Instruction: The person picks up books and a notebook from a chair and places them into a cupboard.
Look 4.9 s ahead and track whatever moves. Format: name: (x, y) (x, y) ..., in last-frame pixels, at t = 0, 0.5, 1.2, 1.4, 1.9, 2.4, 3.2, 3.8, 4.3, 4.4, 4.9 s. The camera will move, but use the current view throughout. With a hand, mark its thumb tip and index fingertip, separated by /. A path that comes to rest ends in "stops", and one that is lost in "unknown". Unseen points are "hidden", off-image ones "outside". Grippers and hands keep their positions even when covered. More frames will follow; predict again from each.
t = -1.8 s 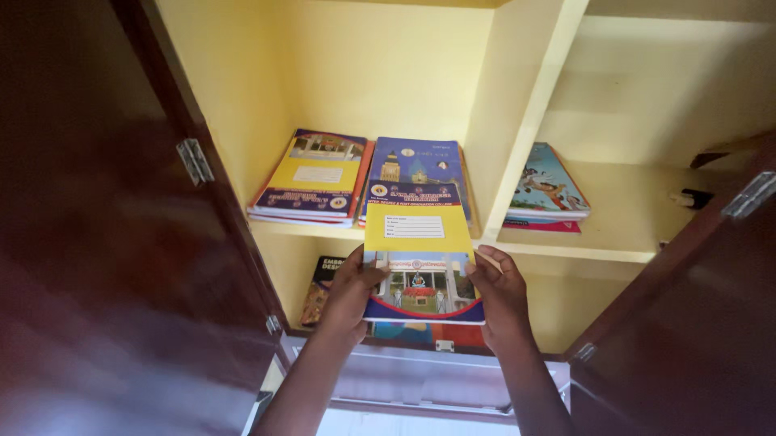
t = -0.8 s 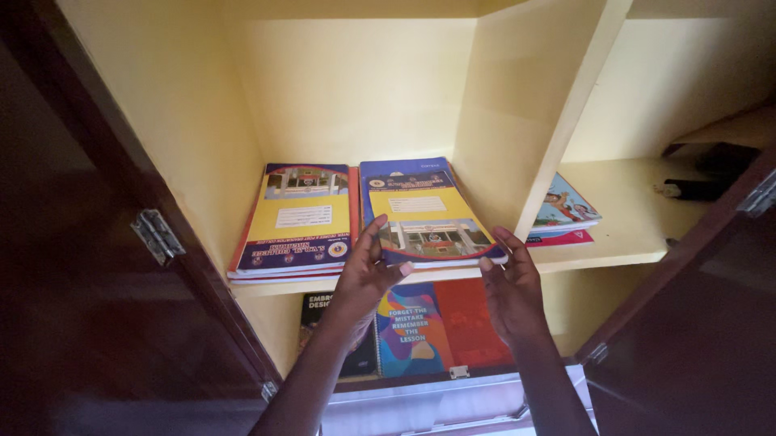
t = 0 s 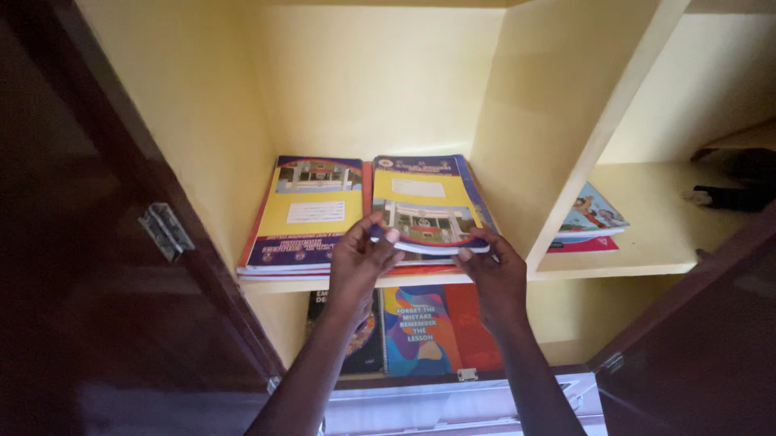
yellow and navy notebook with white name label: (422, 199) (380, 183) (308, 199) (303, 201) (303, 200) (321, 210) stops
left hand: (394, 240)/(382, 217) (344, 238)/(332, 211) (268, 242)/(254, 226) (265, 250)/(242, 226) (292, 257)/(270, 223) (344, 280)/(346, 255) (446, 352)/(450, 341) outside outside outside outside
right hand: (463, 255)/(471, 232) (419, 249)/(427, 226) (336, 251)/(345, 227) (327, 258)/(342, 225) (329, 262)/(342, 221) (405, 263)/(404, 250) (584, 373)/(586, 350) outside outside outside outside

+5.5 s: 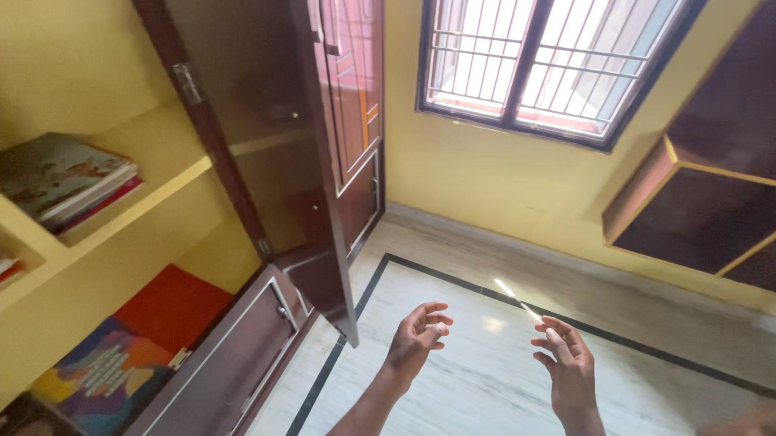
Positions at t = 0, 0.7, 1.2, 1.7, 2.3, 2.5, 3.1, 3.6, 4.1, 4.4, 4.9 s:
left hand: (441, 327)/(446, 308) (511, 299)/(519, 293) (546, 288)/(557, 287) (598, 300)/(610, 301) (694, 371)/(709, 375) (728, 390)/(746, 397) outside outside outside outside outside
right hand: (551, 332)/(545, 320) (639, 341)/(642, 326) (696, 368)/(690, 356) (750, 410)/(745, 398) outside outside outside outside outside outside outside

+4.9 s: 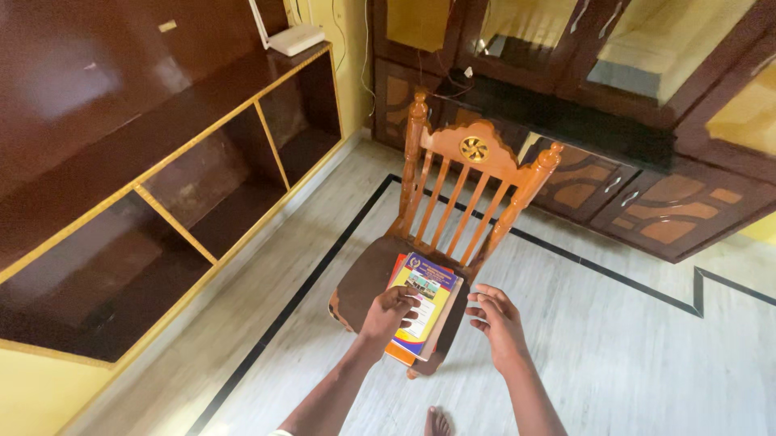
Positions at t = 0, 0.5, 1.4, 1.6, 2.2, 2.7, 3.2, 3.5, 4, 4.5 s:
yellow and purple college book with building photo and course list: (420, 300) (420, 300) (420, 300) (417, 257) (420, 266) (413, 262) (417, 256) (419, 257) (420, 260) (418, 271)
left hand: (409, 303)/(417, 295) (407, 285)/(412, 277) (392, 303)/(390, 293) (393, 302)/(385, 289) (391, 315)/(382, 295) (387, 307)/(384, 299) (394, 312)/(391, 304) (394, 319)/(391, 310) (390, 317)/(386, 303) (387, 318)/(380, 299)
right hand: (481, 299)/(477, 287) (464, 280)/(459, 274) (445, 289)/(440, 285) (444, 296)/(441, 293) (433, 313)/(444, 309) (432, 304)/(435, 299) (436, 296)/(441, 283) (442, 302)/(445, 284) (444, 301)/(445, 279) (443, 300)/(441, 275)

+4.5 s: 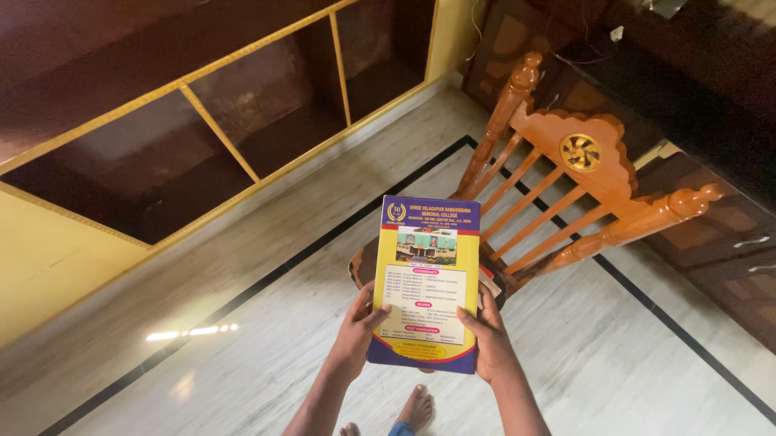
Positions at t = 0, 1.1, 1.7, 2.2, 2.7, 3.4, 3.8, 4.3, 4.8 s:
yellow and purple college book with building photo and course list: (426, 283) (368, 358) (357, 383) (356, 404) outside outside outside outside outside
left hand: (390, 307)/(390, 283) (322, 383)/(329, 343) (310, 408)/(317, 357) outside/(306, 391) outside outside outside outside outside
right hand: (458, 309)/(467, 280) (419, 378)/(430, 333) (414, 395)/(426, 339) (418, 401)/(422, 350) outside/(402, 381) outside outside outside outside

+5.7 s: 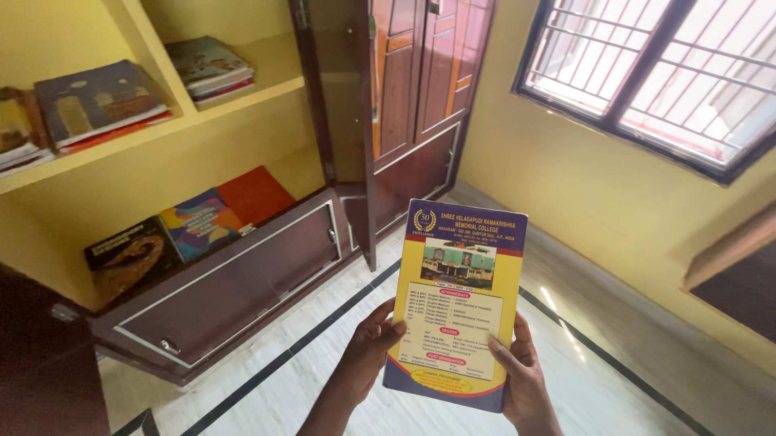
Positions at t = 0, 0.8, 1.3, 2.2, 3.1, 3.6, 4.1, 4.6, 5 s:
yellow and purple college book with building photo and course list: (456, 304) (349, 271) (301, 267) (201, 253) (96, 232) (54, 203) (21, 177) (0, 166) outside
left hand: (407, 324)/(410, 300) (303, 304)/(302, 279) (254, 306)/(253, 281) (122, 291)/(121, 264) outside outside outside outside outside
right hand: (492, 343)/(496, 308) (409, 284)/(393, 247) (373, 280)/(353, 240) (257, 272)/(244, 219) (110, 252)/(113, 196) (66, 212)/(61, 166) (34, 168)/(27, 138) (21, 148)/(27, 124) (1, 155)/outside

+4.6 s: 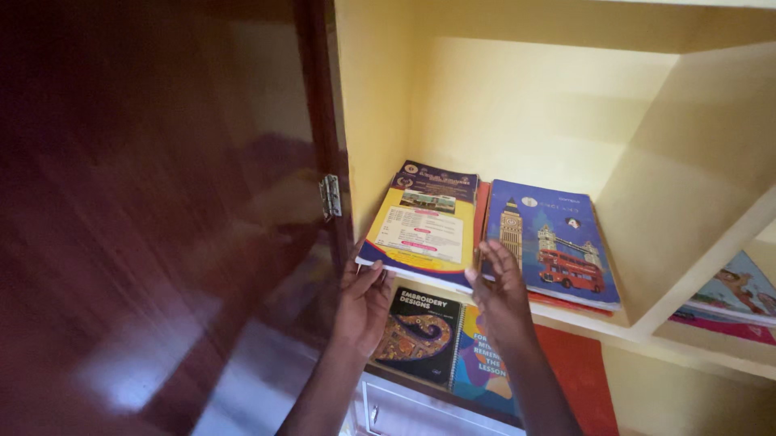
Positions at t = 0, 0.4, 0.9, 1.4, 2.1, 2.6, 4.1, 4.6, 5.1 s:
yellow and purple college book with building photo and course list: (423, 228) (418, 211) (420, 210) (419, 210) (430, 207) stops
left hand: (377, 267)/(367, 241) (374, 246)/(359, 236) (386, 256)/(366, 238) (387, 275)/(362, 248) (409, 314)/(421, 297) (429, 374)/(440, 360) outside outside unknown
right hand: (469, 271)/(487, 242) (450, 267)/(460, 235) (443, 268)/(460, 233) (445, 265)/(458, 237) (532, 298)/(525, 291) (579, 397)/(573, 377) outside unknown

